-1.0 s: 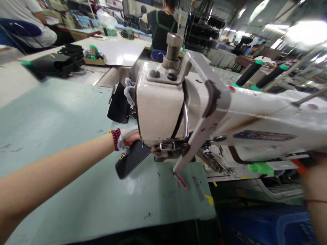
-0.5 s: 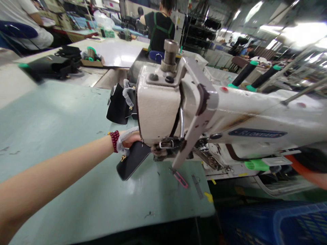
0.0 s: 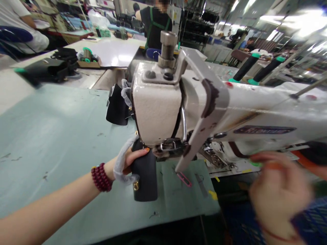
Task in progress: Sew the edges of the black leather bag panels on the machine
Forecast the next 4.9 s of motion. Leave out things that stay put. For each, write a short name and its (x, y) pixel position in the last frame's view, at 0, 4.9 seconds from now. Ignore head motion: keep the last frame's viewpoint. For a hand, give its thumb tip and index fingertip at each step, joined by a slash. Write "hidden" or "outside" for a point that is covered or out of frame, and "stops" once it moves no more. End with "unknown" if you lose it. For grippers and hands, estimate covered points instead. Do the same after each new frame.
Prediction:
black leather bag panel with wrapped handle: (144, 170) (147, 163)

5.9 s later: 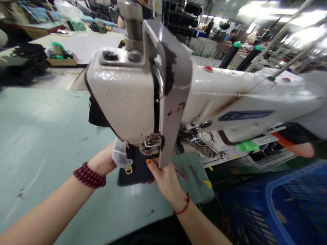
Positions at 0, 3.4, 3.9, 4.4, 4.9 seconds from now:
black leather bag panel with wrapped handle: (136, 165) hidden (121, 158) (120, 160) (118, 177)
right hand: (146, 161)/(148, 172) (150, 167)/(147, 177) (154, 160)/(150, 169) (142, 156)/(143, 170) (146, 156)/(149, 168)

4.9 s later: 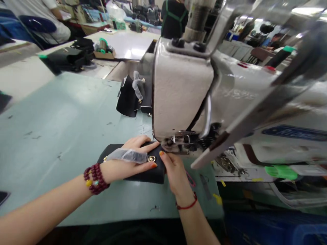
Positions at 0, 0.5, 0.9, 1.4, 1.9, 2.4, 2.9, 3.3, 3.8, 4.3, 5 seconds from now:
black leather bag panel with wrapped handle: (133, 164) (131, 164) (129, 162) (130, 159) (126, 162) (124, 158) (129, 160) (127, 159) stops
left hand: (154, 162)/(158, 143) (155, 164)/(158, 143) (154, 162)/(155, 146) (156, 161)/(155, 149) (158, 160)/(155, 152) (158, 156)/(155, 150) (154, 158)/(146, 153) (154, 157)/(149, 155) (154, 156)/(155, 144) (154, 156)/(155, 146) (156, 157)/(158, 146)
right hand: (160, 152)/(161, 164) (162, 153)/(163, 165) (164, 155)/(163, 166) (161, 167)/(158, 178) (163, 160)/(160, 174) (163, 157)/(159, 170) (174, 163)/(160, 174) (162, 166)/(158, 176) (163, 161)/(163, 179) (160, 163)/(162, 175) (165, 158)/(159, 179)

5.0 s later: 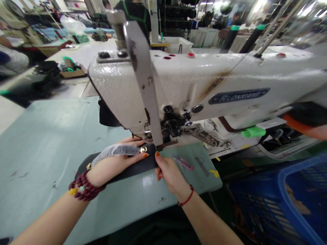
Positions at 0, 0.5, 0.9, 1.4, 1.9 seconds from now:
black leather bag panel with wrapped handle: (119, 163) (119, 165) (119, 165) (120, 161) (128, 154)
left hand: (147, 153)/(148, 144) (147, 154)/(146, 146) (147, 152)/(146, 151) (147, 146)/(152, 145) (142, 148)/(143, 146)
right hand: (156, 152)/(157, 172) (156, 155)/(158, 168) (156, 155)/(160, 169) (155, 150)/(158, 163) (153, 144)/(156, 160)

